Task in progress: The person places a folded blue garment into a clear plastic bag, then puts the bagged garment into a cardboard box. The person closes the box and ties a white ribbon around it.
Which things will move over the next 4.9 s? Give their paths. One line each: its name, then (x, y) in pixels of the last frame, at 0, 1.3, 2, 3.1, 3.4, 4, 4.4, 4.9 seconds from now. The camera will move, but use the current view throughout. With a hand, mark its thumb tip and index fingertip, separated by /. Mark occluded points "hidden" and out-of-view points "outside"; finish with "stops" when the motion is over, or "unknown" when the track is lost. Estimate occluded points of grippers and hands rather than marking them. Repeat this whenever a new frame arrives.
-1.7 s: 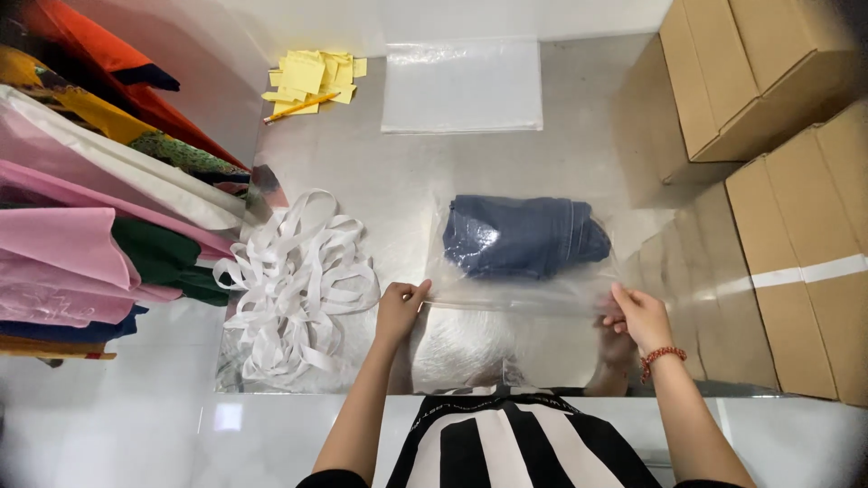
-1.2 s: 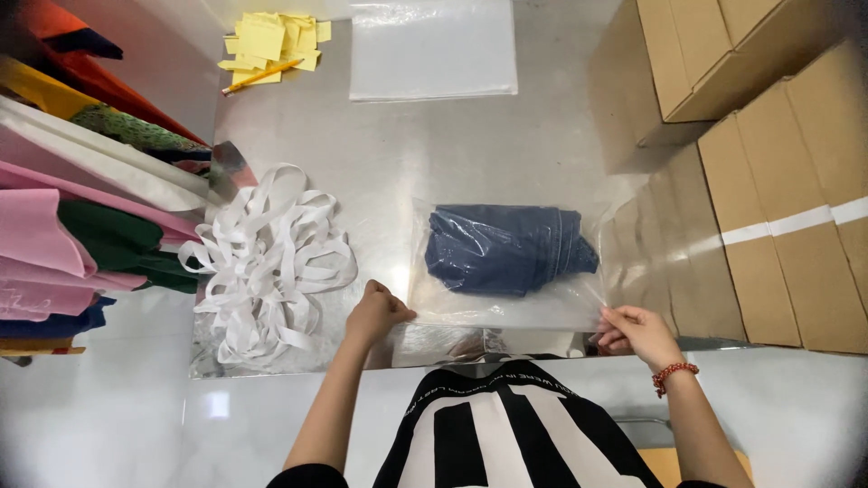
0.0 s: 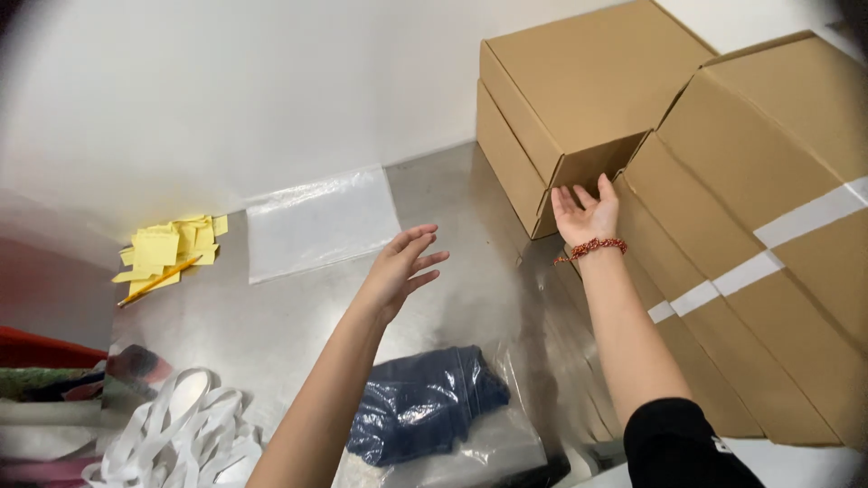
folded blue garment in clear plastic bag: (431, 409) (431, 409) (431, 409) (431, 409) (431, 409) (426, 413) (437, 425) (441, 446)
brown cardboard box with hinged lid: (594, 84) (365, 238) (409, 268) stops
left hand: (430, 234)/(435, 231) (277, 309)/(256, 304) (280, 310)/(280, 307) (274, 339)/(291, 332) (286, 379)/(304, 374) (358, 471)/(336, 429) outside (347, 460)/(327, 443)
right hand: (604, 172)/(579, 190) (417, 302)/(435, 290) (472, 318)/(476, 326) (378, 108)/(387, 91) (470, 234)/(464, 228) (488, 376)/(498, 379) (509, 446)/(528, 433) (531, 412)/(536, 418)

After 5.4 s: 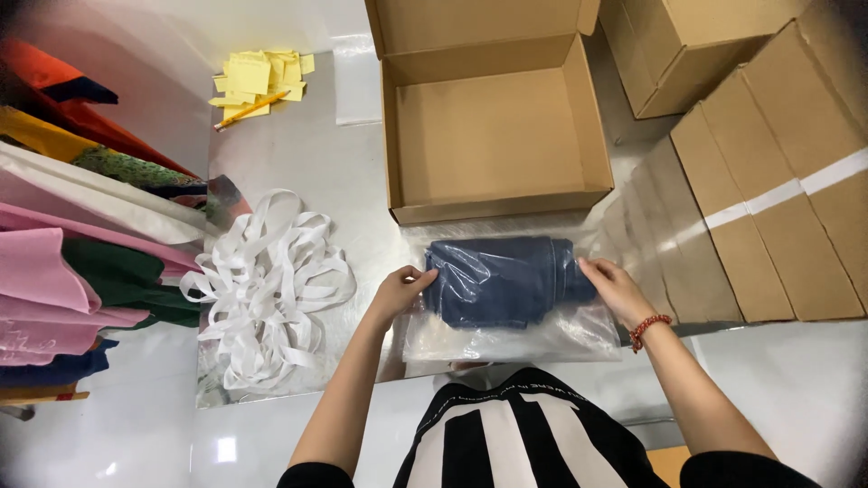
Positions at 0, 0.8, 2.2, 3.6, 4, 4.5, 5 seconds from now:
folded blue garment in clear plastic bag: (507, 287) (508, 131) (489, 110) hidden hidden hidden hidden
brown cardboard box with hinged lid: (491, 129) (491, 129) (496, 89) (500, 139) (498, 136) (506, 130) (529, 134)
left hand: (436, 270)/(427, 283) (412, 123)/(405, 133) (388, 185)/(373, 167) (402, 193)/(388, 182) (405, 133)/(390, 146) (395, 141)/(382, 115) (338, 113)/(351, 116)
right hand: (581, 258)/(576, 270) (601, 98)/(593, 104) (613, 17)/(625, 3) (584, 196)/(625, 137) (587, 131)/(589, 131) (596, 126)/(593, 129) (684, 72)/(638, 86)

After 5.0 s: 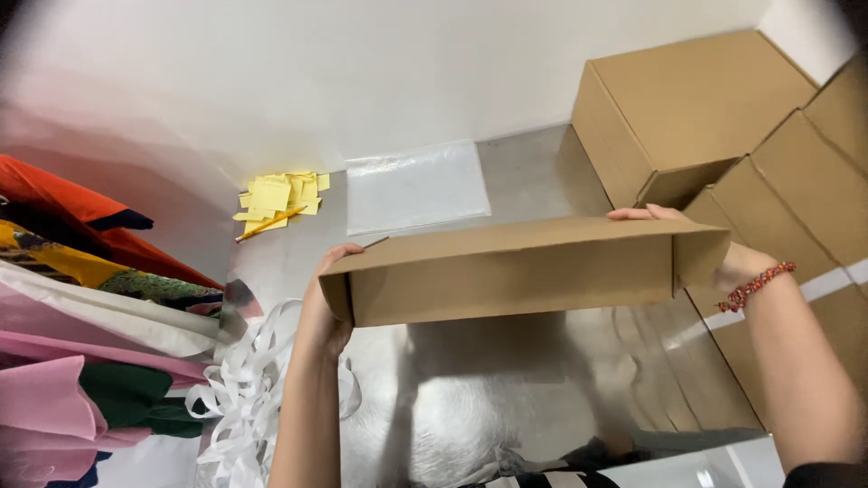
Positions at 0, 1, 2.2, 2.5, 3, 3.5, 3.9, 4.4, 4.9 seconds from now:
brown cardboard box with hinged lid: (515, 271) (514, 240) (509, 264) (505, 285) (498, 298) (484, 337) stops
long white ribbon: hidden hidden hidden hidden hidden (293, 455) (280, 450) (194, 458) outside
left hand: (346, 252)/(357, 253) (331, 233)/(348, 224) (375, 272)/(323, 237) (390, 327)/(375, 302) (419, 377)/(395, 357) (328, 463)/(311, 456) (283, 446)/(277, 450) outside outside
right hand: (645, 216)/(610, 220) (646, 173)/(593, 199) (655, 231)/(651, 195) (654, 295)/(623, 269) (560, 326)/(565, 309) (398, 406)/(396, 388) (337, 450)/(322, 423) (252, 427)/(256, 418) (247, 462)/(252, 462)

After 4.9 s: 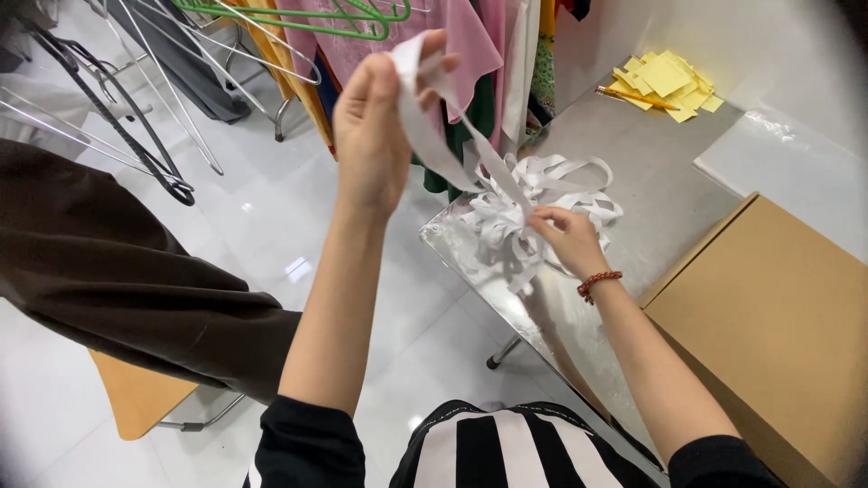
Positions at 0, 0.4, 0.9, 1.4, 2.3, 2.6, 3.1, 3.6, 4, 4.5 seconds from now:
long white ribbon: (441, 95) (539, 133) (411, 120) (258, 206) (385, 332) (276, 353) (183, 356) (405, 374) (403, 314) (255, 410)
left hand: (385, 63)/(420, 70) (476, 158)/(469, 143) (430, 104)/(454, 123) (183, 202)/(229, 195) (380, 316)/(384, 329) (228, 349)/(251, 357) outside (235, 328)/(246, 329) (384, 318)/(386, 317) (218, 412)/(210, 383)
right hand: (528, 219)/(525, 223) (551, 117)/(546, 128) (476, 234)/(471, 215) (437, 293)/(459, 287) (368, 347)/(357, 304) (446, 312)/(444, 291) (564, 230)/(545, 217) (496, 226)/(483, 223) (402, 313)/(392, 291) (290, 402)/(270, 391)

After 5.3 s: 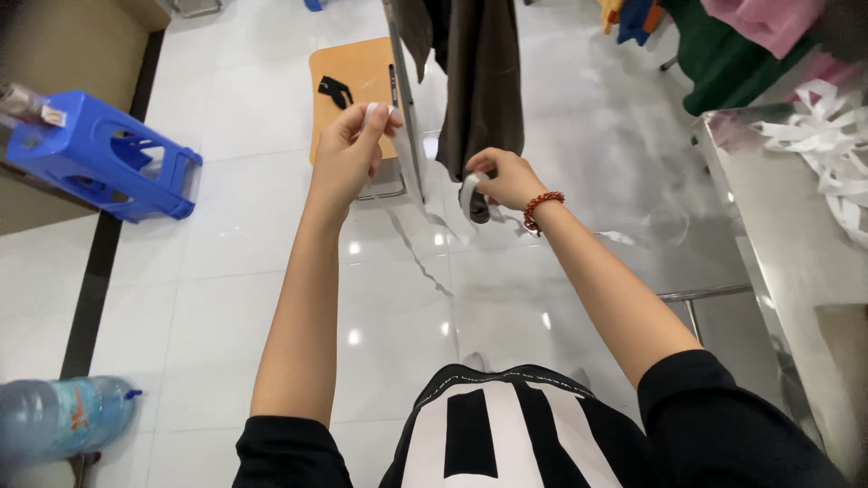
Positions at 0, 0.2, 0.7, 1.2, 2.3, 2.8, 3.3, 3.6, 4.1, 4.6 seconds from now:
long white ribbon: (441, 210) (377, 158) (325, 169) (353, 217) (285, 143) (267, 94) (274, 118) (290, 125) (388, 160) (687, 197)
left hand: (382, 105)/(397, 126) (340, 112)/(348, 146) (269, 158)/(273, 190) (281, 206)/(287, 208) (99, 110)/(114, 115) unknown
right hand: (484, 189)/(471, 170) (450, 170)/(433, 145) (378, 166)/(399, 185) (388, 194)/(399, 198) (417, 198)/(426, 210) (390, 118)/(390, 120) (341, 95)/(339, 117) (283, 88)/(288, 135) (409, 153)/(432, 168) (791, 233)/(820, 267)

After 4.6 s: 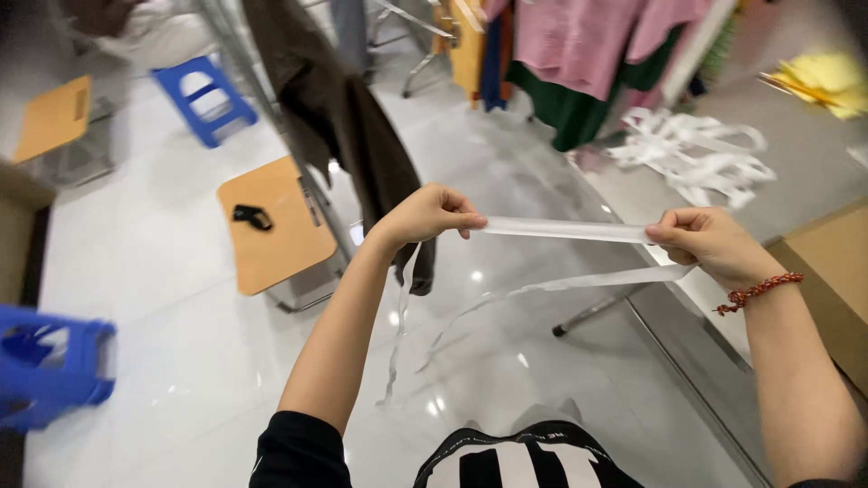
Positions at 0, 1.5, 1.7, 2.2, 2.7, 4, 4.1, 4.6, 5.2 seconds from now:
brown cardboard box with hinged lid: (834, 285) (834, 285) (834, 285) outside outside outside stops
long white ribbon: (563, 229) outside outside outside outside outside outside outside outside
left hand: (487, 224)/(475, 236) (811, 198)/(799, 204) (813, 216)/(804, 223) (802, 217)/(792, 224) (852, 187)/(844, 193) (833, 202)/(835, 209) (830, 207)/(834, 214) (836, 198)/(843, 207) (834, 257)/(830, 259)
right hand: (647, 231)/(677, 250) outside outside outside outside outside outside outside outside

